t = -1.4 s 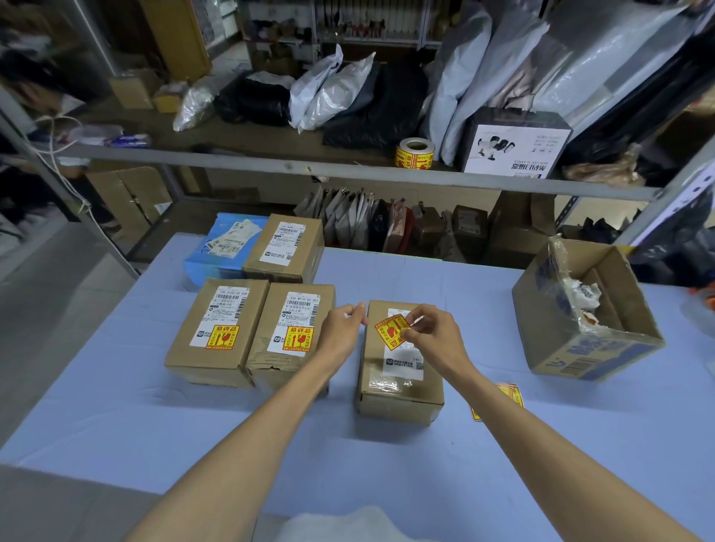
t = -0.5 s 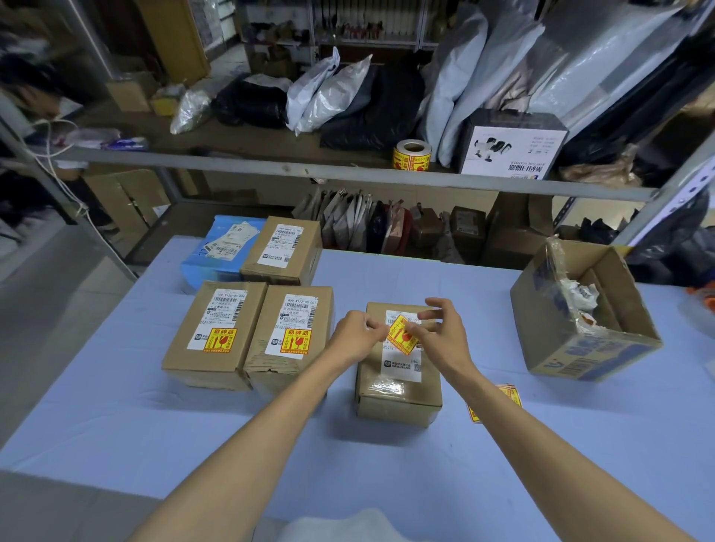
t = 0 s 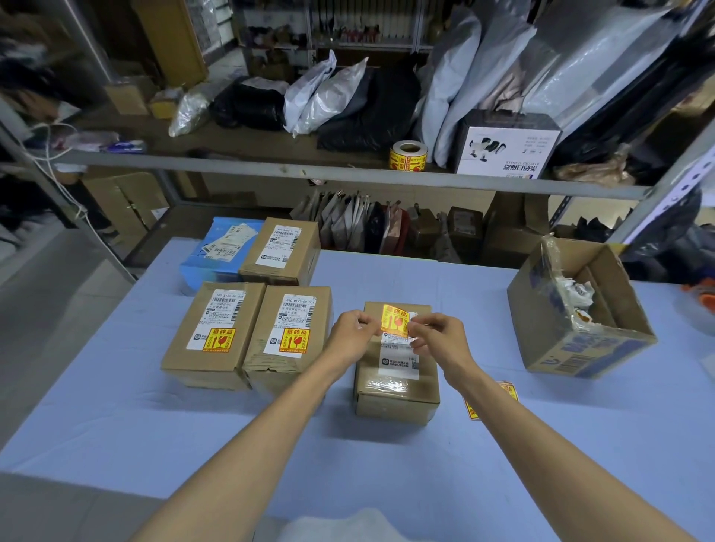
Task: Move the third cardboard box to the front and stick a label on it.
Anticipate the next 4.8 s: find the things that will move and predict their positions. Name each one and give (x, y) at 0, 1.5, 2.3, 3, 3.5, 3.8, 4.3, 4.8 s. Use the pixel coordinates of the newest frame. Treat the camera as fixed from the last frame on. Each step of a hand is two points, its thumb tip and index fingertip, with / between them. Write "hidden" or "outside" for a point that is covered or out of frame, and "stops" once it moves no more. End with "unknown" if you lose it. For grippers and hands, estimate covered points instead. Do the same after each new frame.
yellow and red fragile sticker: (395, 321) (411, 340) (414, 352) (411, 359) stops
left hand: (377, 322)/(381, 327) (398, 338)/(395, 340) (400, 351)/(388, 340) (397, 356)/(385, 346) (397, 356)/(384, 342) (398, 359)/(374, 342) (402, 341)/(353, 326) (402, 345)/(360, 334)
right hand: (412, 326)/(411, 324) (425, 343)/(427, 347) (427, 357)/(443, 335) (422, 364)/(437, 347) (421, 364)/(433, 349) (419, 367)/(434, 350) (410, 342)/(436, 349) (423, 348)/(435, 355)

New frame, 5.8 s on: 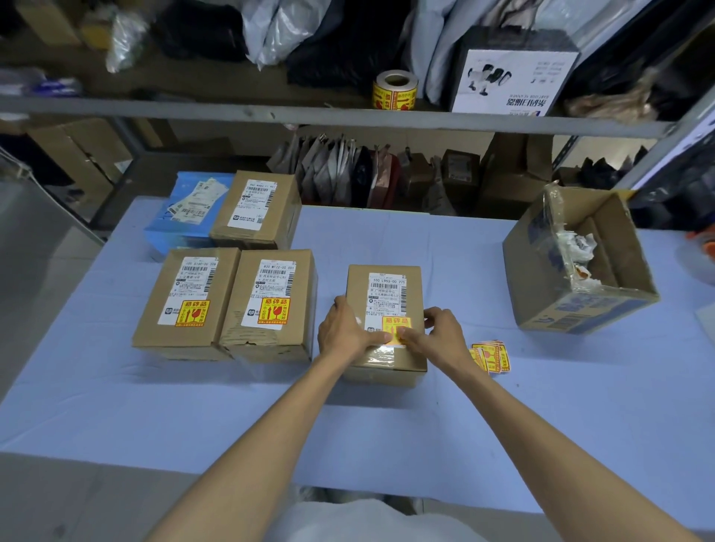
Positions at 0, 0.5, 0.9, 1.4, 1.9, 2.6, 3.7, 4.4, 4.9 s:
white sticker backing paper: hidden hidden (375, 286) (383, 265) (385, 264) (405, 252) (489, 260) (544, 274) (613, 236)
left hand: (392, 335)/(350, 306) (384, 334)/(352, 305) (373, 286)/(372, 273) (382, 264)/(383, 257) (387, 255)/(384, 252) (399, 240)/(405, 245) (491, 255)/(484, 257) (543, 273)/(538, 272) (548, 231)/(549, 225)
right hand: (400, 329)/(415, 318) (411, 331)/(414, 324) (383, 295)/(378, 273) (382, 273)/(381, 270) (387, 256)/(386, 253) (408, 241)/(412, 243) (497, 263)/(487, 266) (551, 275)/(541, 280) (626, 239)/(616, 241)

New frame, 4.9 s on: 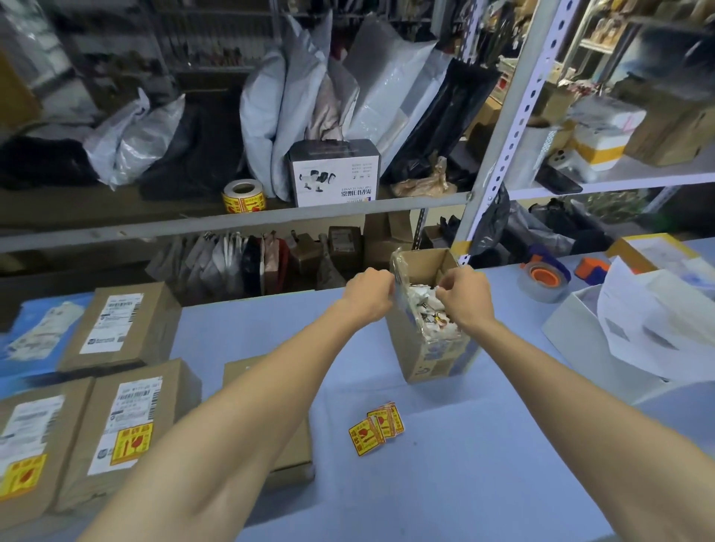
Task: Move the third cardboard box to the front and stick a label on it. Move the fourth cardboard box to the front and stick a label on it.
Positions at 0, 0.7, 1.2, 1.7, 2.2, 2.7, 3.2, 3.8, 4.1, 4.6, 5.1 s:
cardboard box with shipping label: (121, 329) (121, 329) (121, 329) (121, 329) (122, 324) (131, 327) (135, 308) (163, 298) (224, 307) (308, 324) (349, 344)
left hand: (386, 298)/(388, 291) (356, 299)/(357, 290) (236, 353)/(242, 344) (123, 368)/(126, 359) (86, 345)/(78, 327) (91, 346)/(71, 335) (105, 329)/(80, 318) (142, 332)/(112, 306) (202, 342)/(177, 310) (298, 359)/(274, 327) (339, 380)/(309, 348)
right hand: (445, 292)/(440, 294) (392, 290)/(397, 289) (281, 334)/(289, 322) (168, 348)/(182, 332) (124, 344)/(144, 331) (118, 347)/(146, 326) (132, 326)/(152, 303) (157, 325)/(171, 283) (226, 343)/(246, 297) (321, 356)/(333, 313) (364, 375)/(369, 336)

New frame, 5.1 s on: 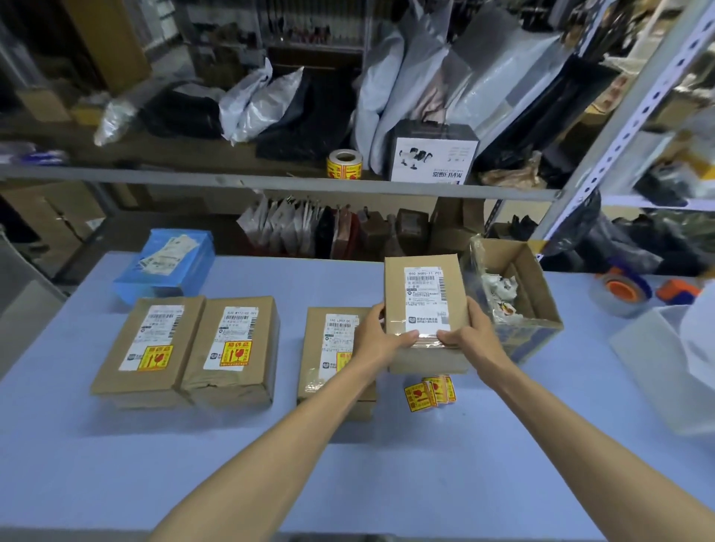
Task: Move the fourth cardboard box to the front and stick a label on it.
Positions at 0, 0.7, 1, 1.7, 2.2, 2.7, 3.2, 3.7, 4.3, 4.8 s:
cardboard box with shipping label: (335, 358) (273, 359) (244, 358) stops
cardboard box with shipping label: (426, 308) (355, 337) (328, 339) (352, 344) (353, 350) (354, 350) (353, 356) stops
cardboard box with shipping label: (149, 349) (122, 345) (91, 346) stops
cardboard box with dented edge: (232, 349) (200, 345) (171, 345) stops
yellow and red fragile sticker: (420, 396) (420, 396) (420, 396) (420, 396) (420, 396) (420, 396) (413, 387) (364, 328) (353, 333) (356, 333)
left hand: (418, 334)/(391, 304) (345, 361)/(330, 340) (314, 364)/(297, 344) (337, 382)/(320, 342) (340, 374)/(324, 338) (343, 368)/(321, 336) (346, 368)/(336, 337) (358, 322)/(365, 330) (341, 334)/(339, 330) (338, 322)/(340, 324)
right hand: (438, 336)/(446, 304) (368, 365)/(377, 336) (334, 369)/(347, 338) (363, 380)/(376, 335) (362, 385)/(390, 338) (400, 359)/(403, 357) (414, 395)/(415, 394) (384, 324)/(368, 317) (362, 327)/(360, 312) (362, 326)/(357, 314)

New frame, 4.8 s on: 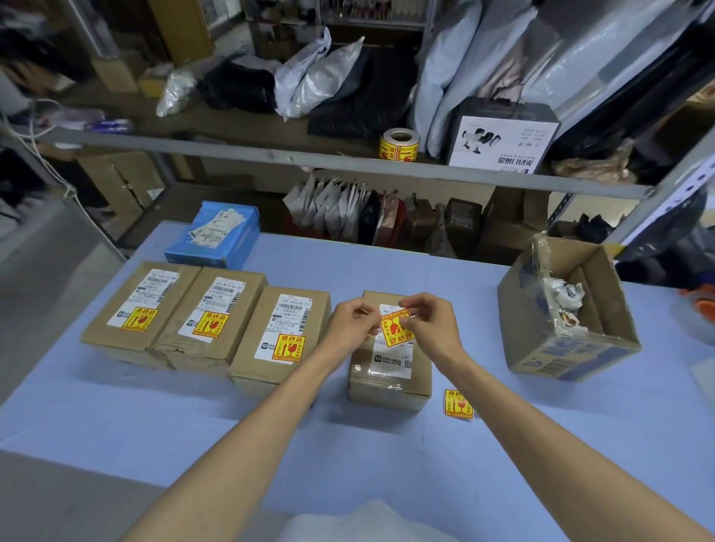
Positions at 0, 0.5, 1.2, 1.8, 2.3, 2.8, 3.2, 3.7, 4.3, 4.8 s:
yellow and red fragile sticker: (397, 327) (404, 325) (398, 317) (398, 323) (392, 327) (383, 320) (394, 311) (403, 308) (402, 301) (400, 312)
white sticker backing paper: hidden hidden hidden (393, 313) (388, 314) (374, 308) (364, 303) hidden hidden hidden
left hand: (379, 314)/(381, 316) (391, 324)/(393, 328) (394, 311)/(395, 312) (383, 306)/(385, 309) (380, 308)/(378, 310) (369, 302)/(374, 307) (356, 292)/(359, 294) (357, 312)/(367, 318) (389, 298)/(390, 304) (391, 306)/(387, 313)
right hand: (404, 320)/(401, 307) (406, 314)/(408, 296) (399, 313)/(395, 318) (408, 314)/(398, 306) (403, 310)/(394, 311) (396, 316)/(396, 317) (405, 315)/(407, 317) (414, 314)/(416, 316) (409, 310)/(410, 311) (417, 305)/(415, 303)

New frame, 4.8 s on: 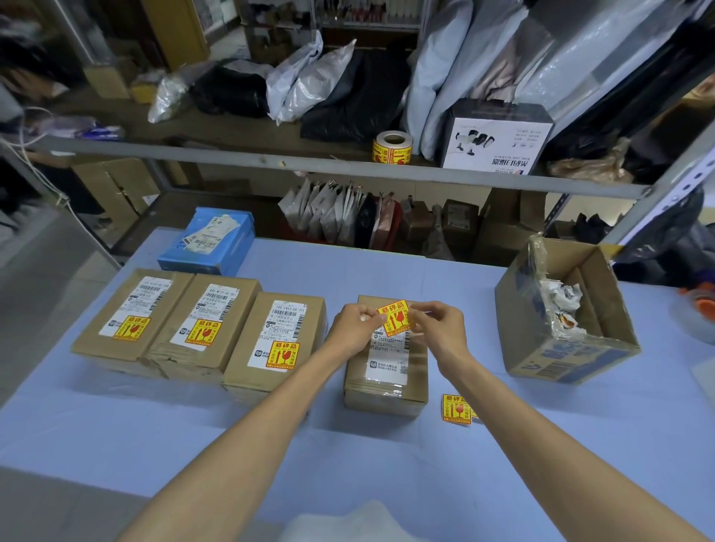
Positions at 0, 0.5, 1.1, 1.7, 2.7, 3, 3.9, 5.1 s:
yellow and red fragile sticker: (394, 317) (393, 324) (396, 330) (396, 344) (398, 364) stops
left hand: (386, 312)/(382, 318) (386, 317)/(378, 328) (386, 318)/(376, 325) (384, 338)/(379, 341) (386, 357)/(381, 361) (383, 361)/(379, 368) (393, 349)/(357, 345) (388, 372)/(358, 351)
right hand: (412, 310)/(410, 308) (411, 316)/(406, 322) (413, 326)/(408, 332) (412, 343)/(412, 345) (411, 366)/(431, 351) (414, 367)/(429, 354) (385, 351)/(427, 347) (406, 370)/(416, 350)

